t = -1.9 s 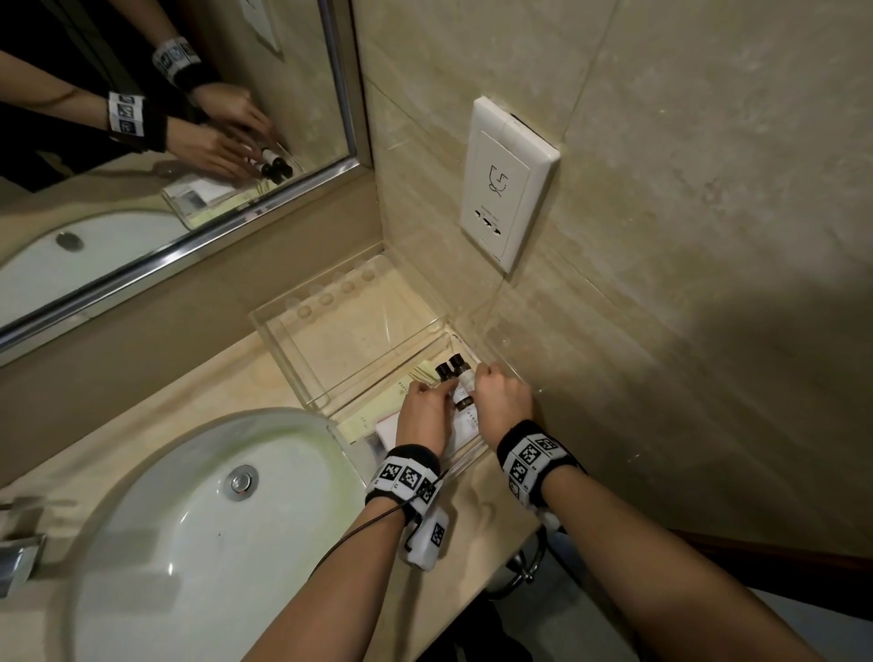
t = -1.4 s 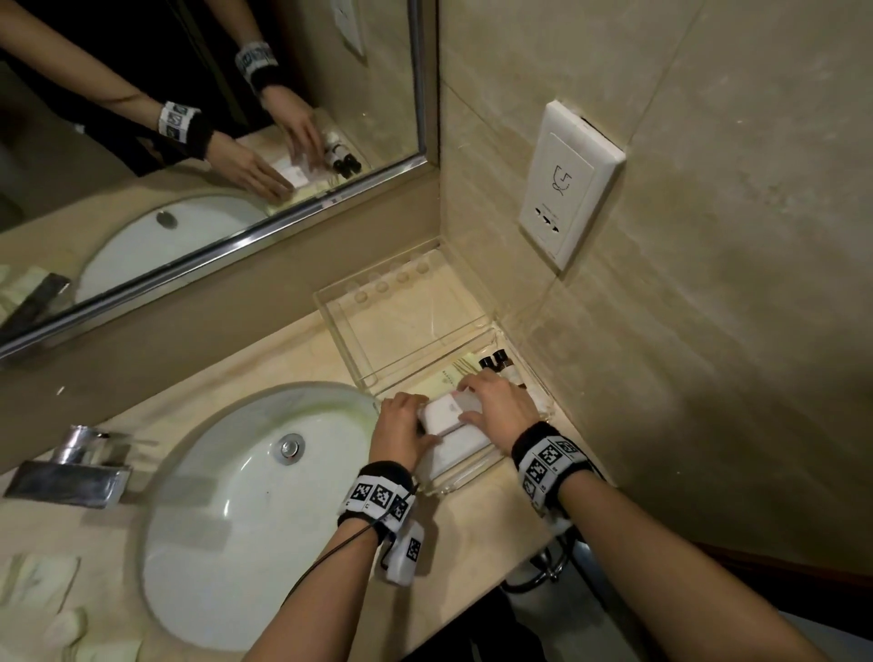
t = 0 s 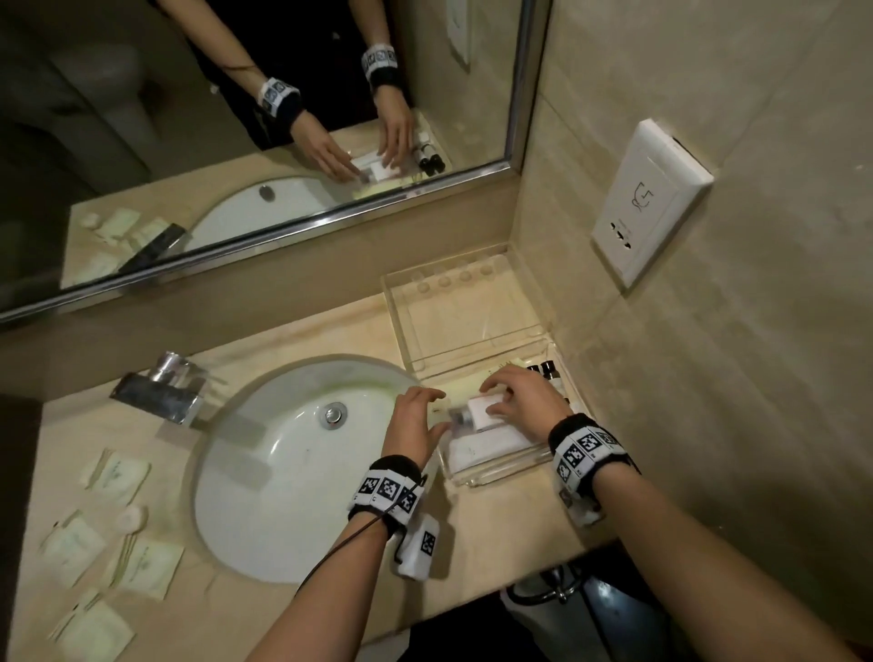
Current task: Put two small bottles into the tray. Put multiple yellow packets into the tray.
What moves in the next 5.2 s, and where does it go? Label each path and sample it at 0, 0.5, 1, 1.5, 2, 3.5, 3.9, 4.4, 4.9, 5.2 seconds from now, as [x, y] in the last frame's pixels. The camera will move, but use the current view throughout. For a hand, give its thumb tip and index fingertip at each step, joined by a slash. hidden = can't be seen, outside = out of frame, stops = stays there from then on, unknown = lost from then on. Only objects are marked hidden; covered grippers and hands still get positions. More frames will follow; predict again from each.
yellow striped packet: [94, 633] [94, 633] [94, 633] [125, 620] [108, 605] [403, 408] [384, 408] [384, 403] [440, 389] [462, 394]
yellow striped packet: [147, 566] [147, 566] [147, 566] [135, 566] [130, 563] [477, 390] [467, 392] [456, 394] hidden hidden
left hand: [447, 425]/[444, 397] [268, 502]/[268, 494] [92, 613]/[89, 599] [73, 651]/[33, 625] [57, 642]/[26, 626] [393, 426]/[385, 407] [371, 417]/[361, 398] [369, 413]/[360, 393] [418, 394]/[407, 378] [420, 398]/[418, 385]
right hand: [490, 414]/[484, 395] [291, 450]/[289, 446] [136, 544]/[138, 538] [103, 590]/[135, 516] [111, 575]/[132, 552] [486, 405]/[497, 384] [483, 386]/[497, 375] [471, 390]/[484, 381] [445, 379]/[455, 366] [479, 388]/[493, 374]

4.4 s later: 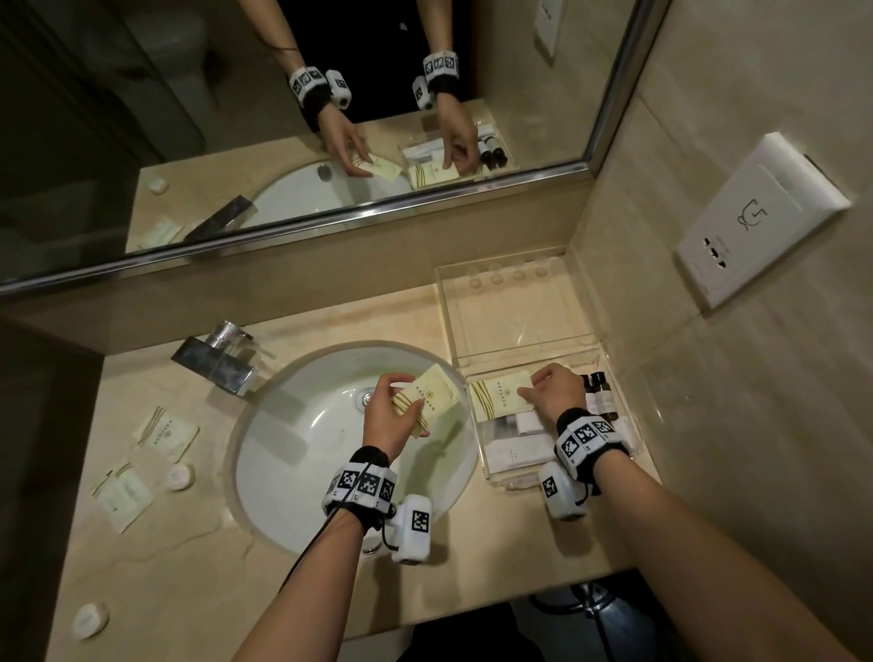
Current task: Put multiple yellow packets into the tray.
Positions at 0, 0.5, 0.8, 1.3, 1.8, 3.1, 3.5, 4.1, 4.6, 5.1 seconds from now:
yellow striped packet: [428, 394] [486, 387] [506, 395] stops
yellow striped packet: [123, 496] [123, 496] [123, 496] [123, 496] [123, 496] [123, 496] [114, 490] [96, 466] [152, 419] [406, 410]
yellow striped packet: [168, 433] [168, 433] [168, 433] [168, 433] [168, 433] [168, 433] [167, 434] [132, 415] [267, 362] [514, 388]
left hand: [418, 403]/[410, 382] [470, 390]/[460, 373] [470, 394]/[469, 382] [493, 422]/[488, 400] [478, 410]/[474, 394] [95, 532]/[86, 534] [122, 496]/[80, 503] [82, 473]/[74, 474] [182, 413]/[165, 406] [408, 413]/[428, 398]
right hand: [519, 393]/[533, 385] [499, 379]/[507, 366] [529, 391]/[542, 379] [521, 393]/[540, 388] [526, 378]/[537, 374] [166, 454]/[176, 444] [159, 449]/[186, 420] [139, 419]/[147, 405] [287, 376]/[299, 363] [542, 380]/[540, 381]

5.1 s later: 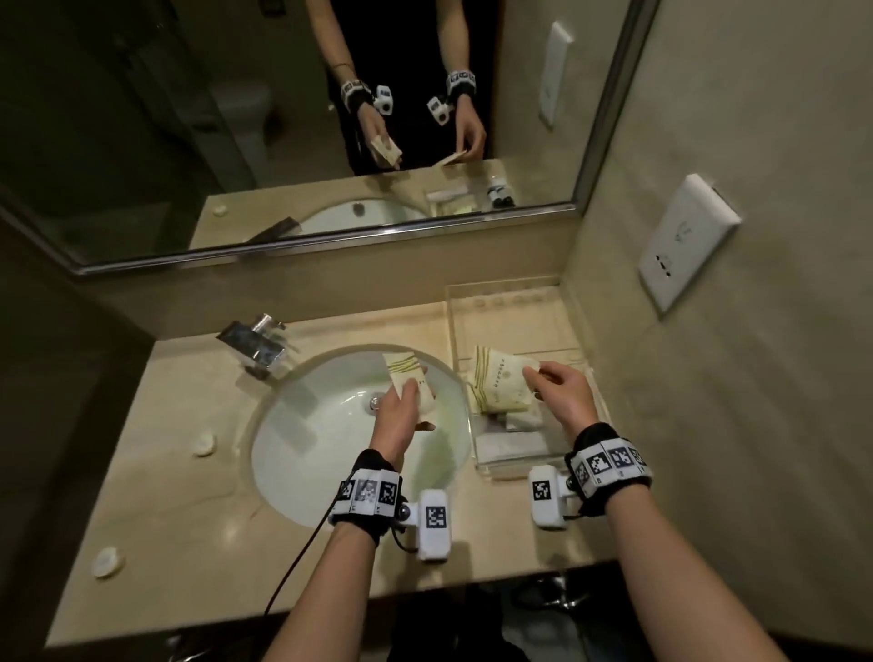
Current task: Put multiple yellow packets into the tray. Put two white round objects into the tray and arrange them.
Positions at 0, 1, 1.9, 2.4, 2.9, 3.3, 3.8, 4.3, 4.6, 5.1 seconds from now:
yellow striped packet: [409, 379] [457, 422] [504, 441] [506, 443] stops
yellow striped packet: [503, 379] [511, 442] hidden hidden hidden hidden hidden hidden hidden hidden
white round soap: [203, 444] [203, 444] [203, 444] [203, 444] [203, 444] [203, 444] [203, 444] [201, 452] [266, 419] [497, 375]
white round soap: [106, 561] [106, 561] [106, 561] [106, 561] [106, 561] [106, 561] [102, 553] [133, 541] [213, 467] [429, 397]
left hand: [411, 382]/[429, 373] [450, 420]/[443, 413] [496, 452]/[496, 423] [491, 460]/[495, 426] [418, 426]/[414, 418] [252, 483]/[254, 470] [127, 544]/[97, 533] [137, 544]/[120, 530] [219, 469]/[209, 449] [449, 400]/[441, 388]
right hand: [526, 371]/[525, 372] [535, 436]/[545, 432] [520, 440]/[535, 434] [526, 439]/[539, 434] [457, 386]/[464, 387] [295, 425]/[302, 425] [187, 458]/[200, 439] [190, 467]/[197, 447] [254, 436]/[261, 412] [486, 384]/[495, 366]

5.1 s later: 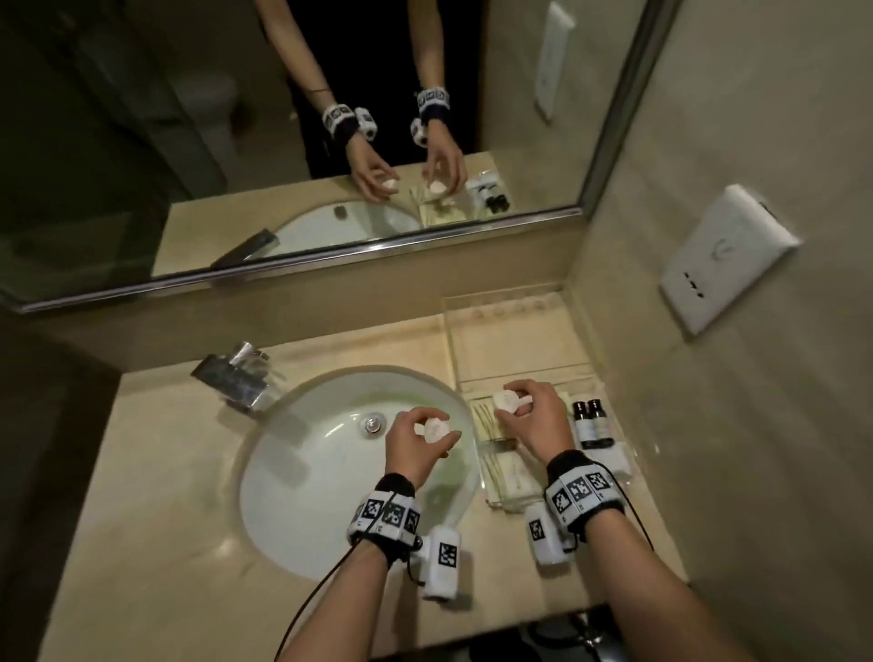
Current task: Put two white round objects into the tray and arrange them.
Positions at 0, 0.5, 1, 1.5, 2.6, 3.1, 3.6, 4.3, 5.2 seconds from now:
white round soap: [507, 401] [555, 408] [546, 404] hidden [543, 403] stops
white round soap: [435, 430] [489, 424] [495, 425] [556, 396] [567, 400] stops
left hand: [458, 436]/[449, 422] [504, 433]/[501, 411] [515, 430]/[505, 413] [569, 411]/[562, 385] [539, 426]/[552, 400] [542, 425]/[552, 399] [522, 422]/[533, 402] [515, 431]/[520, 405] [538, 466]/[531, 438]
right hand: [496, 413]/[504, 392] [550, 417]/[559, 400] [545, 417]/[559, 400] [560, 404]/[567, 390] [573, 408]/[578, 394] [568, 418]/[573, 395] [586, 413]/[589, 396] [591, 432]/[600, 412] [568, 458]/[563, 440]

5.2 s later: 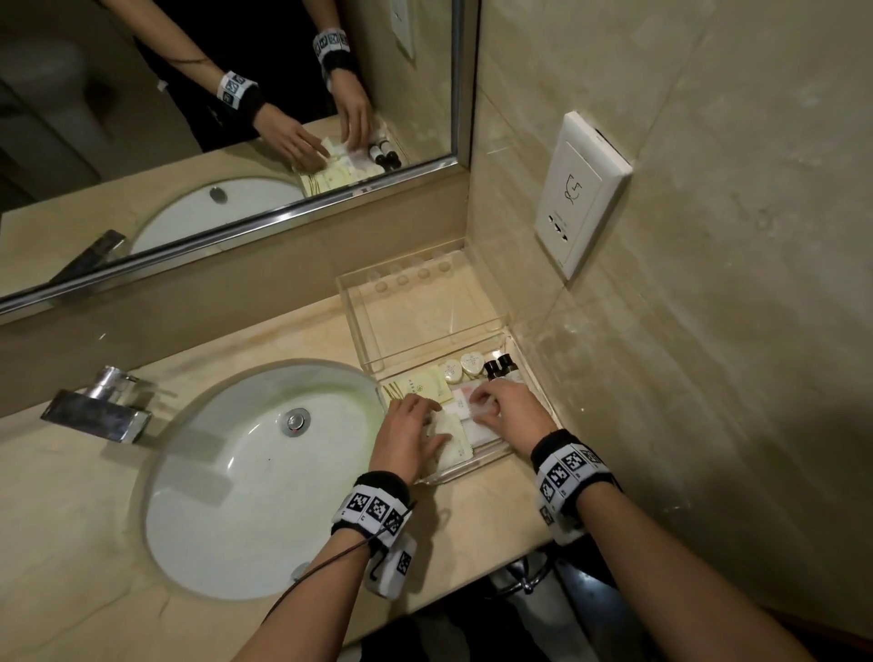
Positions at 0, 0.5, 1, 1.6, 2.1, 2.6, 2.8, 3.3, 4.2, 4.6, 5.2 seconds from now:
yellow striped packet: [446, 441] [446, 441] [446, 441] [446, 441] [440, 450] [417, 477] stops
clear acrylic tray: [465, 412] [465, 412] [465, 412] [465, 412] [465, 412] [465, 412] [465, 412] [461, 411] [453, 389] [444, 368] [436, 345]
left hand: [447, 435]/[439, 408] [429, 408]/[434, 383] [430, 408]/[432, 384] [418, 419]/[419, 399] [437, 449]/[433, 428] [394, 449]/[376, 446] [401, 466]/[394, 452] [403, 474]/[395, 447] [392, 445]/[390, 419] [387, 421]/[384, 398] [408, 377]/[377, 383]
right hand: [477, 421]/[471, 404] [453, 386]/[444, 364] [456, 386]/[451, 364] [449, 401]/[458, 395] [457, 437]/[464, 427] [525, 436]/[552, 422] [508, 439]/[537, 446] [509, 445]/[523, 440] [497, 421]/[512, 412] [488, 395]/[502, 387] [474, 365]/[484, 365]

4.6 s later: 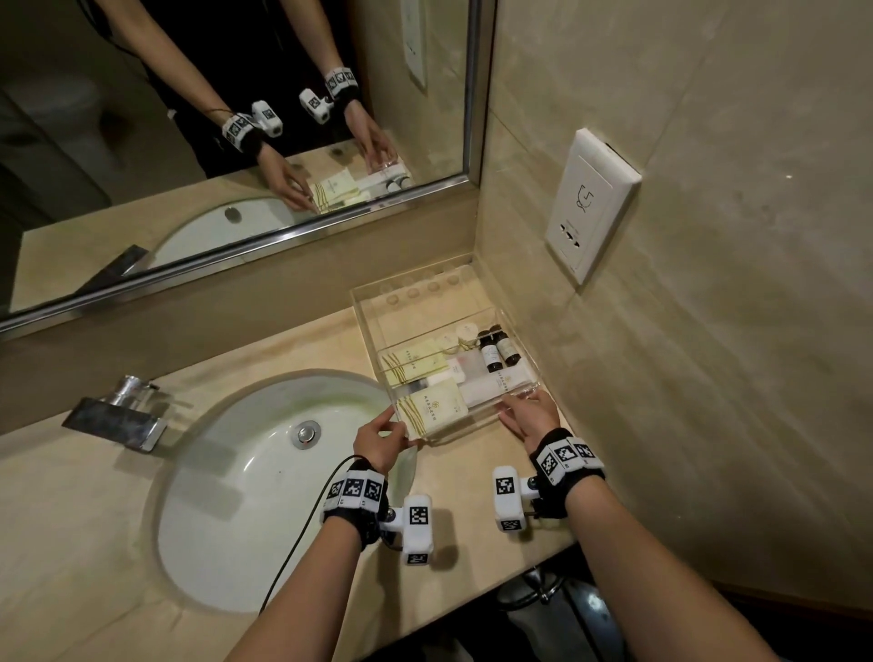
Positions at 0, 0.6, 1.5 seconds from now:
clear acrylic tray: [457, 377] [448, 354] [440, 338]
left hand: [403, 428]/[399, 406] [423, 384]/[392, 392] [410, 363]/[403, 401]
right hand: [501, 401]/[515, 394] [487, 373]/[495, 374] [478, 363]/[489, 369]

